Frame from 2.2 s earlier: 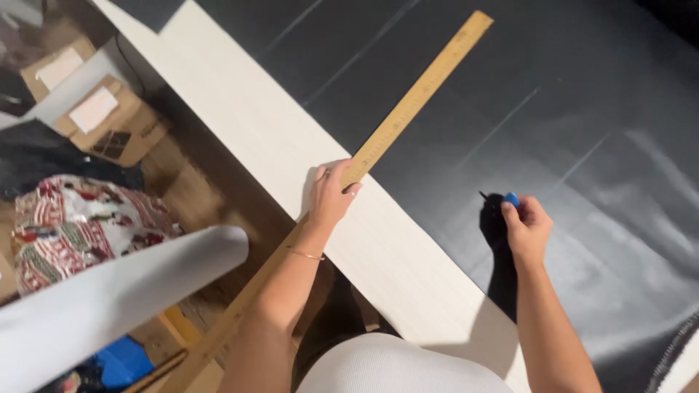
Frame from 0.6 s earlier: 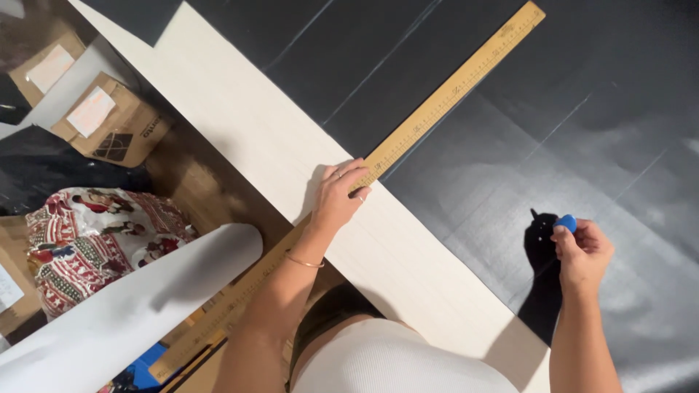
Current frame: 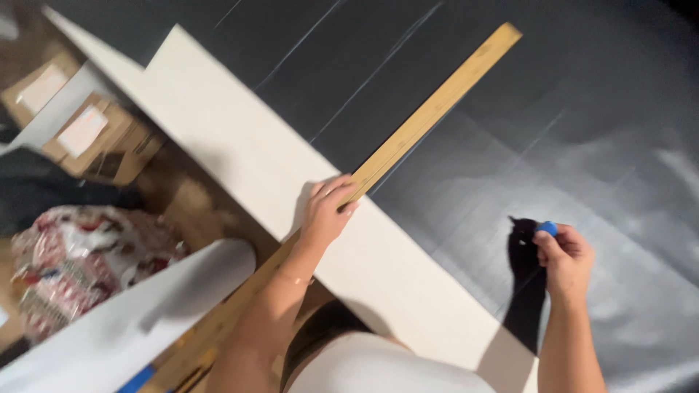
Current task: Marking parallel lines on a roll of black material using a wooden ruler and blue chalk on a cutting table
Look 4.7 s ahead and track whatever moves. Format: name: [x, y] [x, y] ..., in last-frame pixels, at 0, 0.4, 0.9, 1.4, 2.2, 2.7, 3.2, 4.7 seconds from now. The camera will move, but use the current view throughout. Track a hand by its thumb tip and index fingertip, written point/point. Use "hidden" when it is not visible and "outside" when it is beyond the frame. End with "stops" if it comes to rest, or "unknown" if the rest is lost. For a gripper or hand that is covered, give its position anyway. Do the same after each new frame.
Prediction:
blue tailor's chalk: [546, 228] [555, 88] [532, 41] [531, 43] [588, 71] [551, 138] [529, 39] [629, 99]
right hand: [539, 234]/[543, 233] [552, 95]/[554, 90] [537, 46]/[532, 37] [534, 47]/[531, 42] [592, 73]/[583, 76] [542, 142]/[547, 137] [531, 46]/[531, 35] [624, 100]/[626, 99]

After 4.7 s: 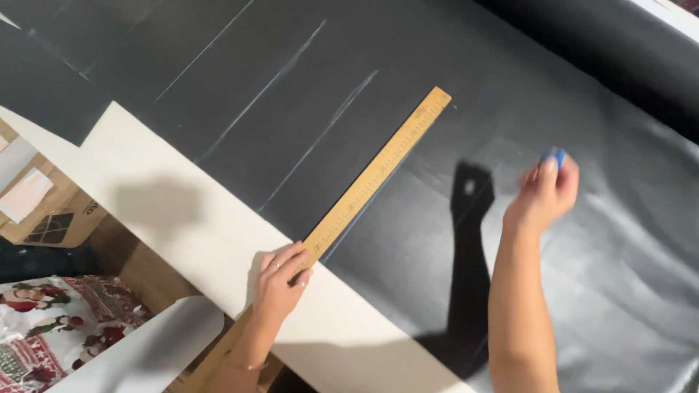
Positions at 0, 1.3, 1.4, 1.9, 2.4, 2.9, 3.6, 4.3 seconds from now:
long wooden ruler: [309, 253] [242, 205] [244, 205] [243, 202] [242, 202] [242, 198] [244, 203] [245, 208]
blue tailor's chalk: [554, 158] [488, 261] [487, 263] [485, 260] [485, 260] [484, 249] [402, 70] [394, 62]
left hand: [307, 267]/[307, 254] [248, 216]/[243, 195] [249, 216]/[245, 196] [245, 214]/[243, 195] [243, 213]/[242, 197] [241, 214]/[242, 195] [240, 221]/[245, 201] [245, 225]/[249, 203]
right hand: [550, 160]/[552, 158] [486, 267]/[489, 269] [486, 269]/[487, 269] [485, 265]/[486, 266] [485, 265]/[485, 267] [484, 256]/[485, 255] [403, 75]/[400, 66] [394, 65]/[392, 60]

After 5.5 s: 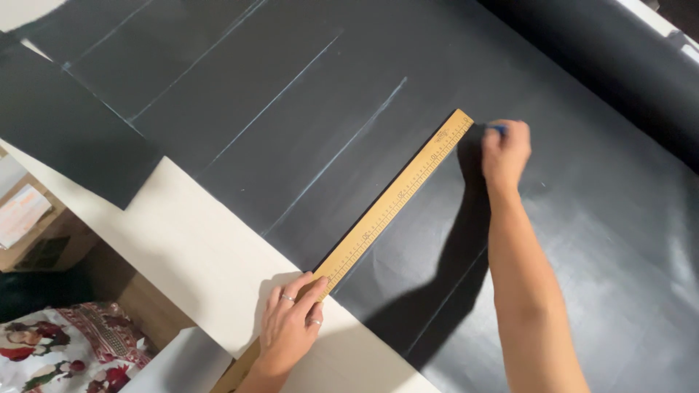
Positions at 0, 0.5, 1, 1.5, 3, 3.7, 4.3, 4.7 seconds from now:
long wooden ruler: [318, 285] [316, 277] [295, 272] [264, 245] [261, 239] [266, 235] stops
blue tailor's chalk: [496, 130] [524, 285] [519, 297] [541, 299] [539, 295] [438, 135] [431, 82] [428, 83]
left hand: [315, 305]/[325, 281] [318, 294]/[324, 274] [298, 287]/[299, 273] [266, 256]/[269, 241] [267, 249]/[264, 233] stops
right hand: [496, 134]/[493, 127] [514, 285]/[520, 276] [515, 300]/[533, 288] [539, 303]/[547, 293] [536, 297]/[545, 288] [439, 141]/[440, 129] [435, 87]/[431, 83] [430, 88]/[429, 85]

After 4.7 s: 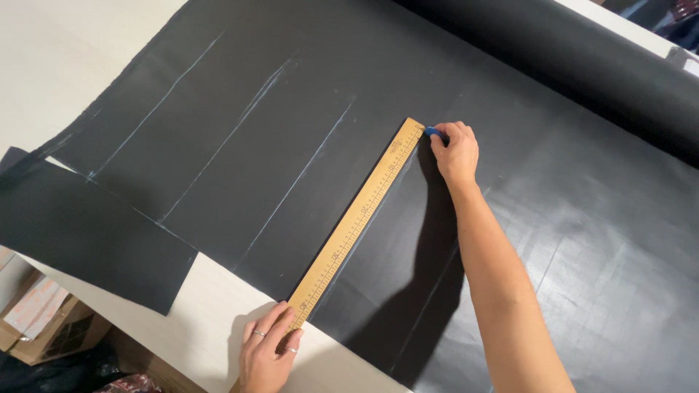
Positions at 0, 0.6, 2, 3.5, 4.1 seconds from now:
blue tailor's chalk: [434, 132] [432, 133] [431, 134] [466, 127] [433, 138]
right hand: [437, 137]/[435, 134] [439, 139]/[433, 134] [442, 140]/[438, 132] [464, 132]/[463, 128] [441, 140]/[439, 127]

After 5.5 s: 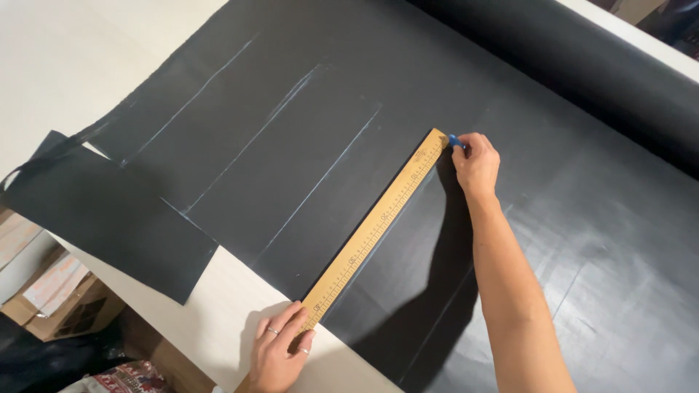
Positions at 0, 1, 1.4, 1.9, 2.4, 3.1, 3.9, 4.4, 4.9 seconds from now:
long wooden ruler: [309, 313] [287, 324] [222, 277] [220, 261] [230, 261] stops
blue tailor's chalk: [455, 141] [540, 311] [548, 302] [554, 296] [548, 298] [549, 298] [549, 295] [544, 296] [550, 294]
left hand: [310, 329]/[306, 313] [289, 333]/[290, 317] [224, 290]/[223, 276] [223, 270]/[222, 255] [236, 270]/[232, 254] stops
right hand: [461, 150]/[458, 146] [539, 316]/[542, 313] [544, 310]/[548, 304] [549, 306]/[555, 300] [546, 307]/[549, 300] [543, 306]/[548, 301] [546, 302]/[550, 299] [542, 305]/[547, 303] [546, 303]/[551, 297]

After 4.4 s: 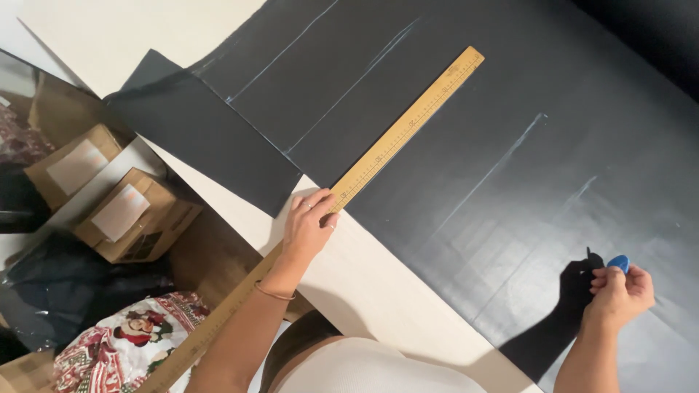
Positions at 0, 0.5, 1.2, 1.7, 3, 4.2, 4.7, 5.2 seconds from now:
blue tailor's chalk: [618, 263] [621, 263] [620, 263] [618, 263] [503, 50] [493, 64] [491, 63] [501, 60]
right hand: [614, 271]/[620, 269] [615, 271]/[621, 265] [614, 272]/[620, 269] [614, 272]/[619, 268] [500, 56]/[500, 55] [493, 72]/[493, 64] [495, 68]/[494, 64] [501, 68]/[501, 62]

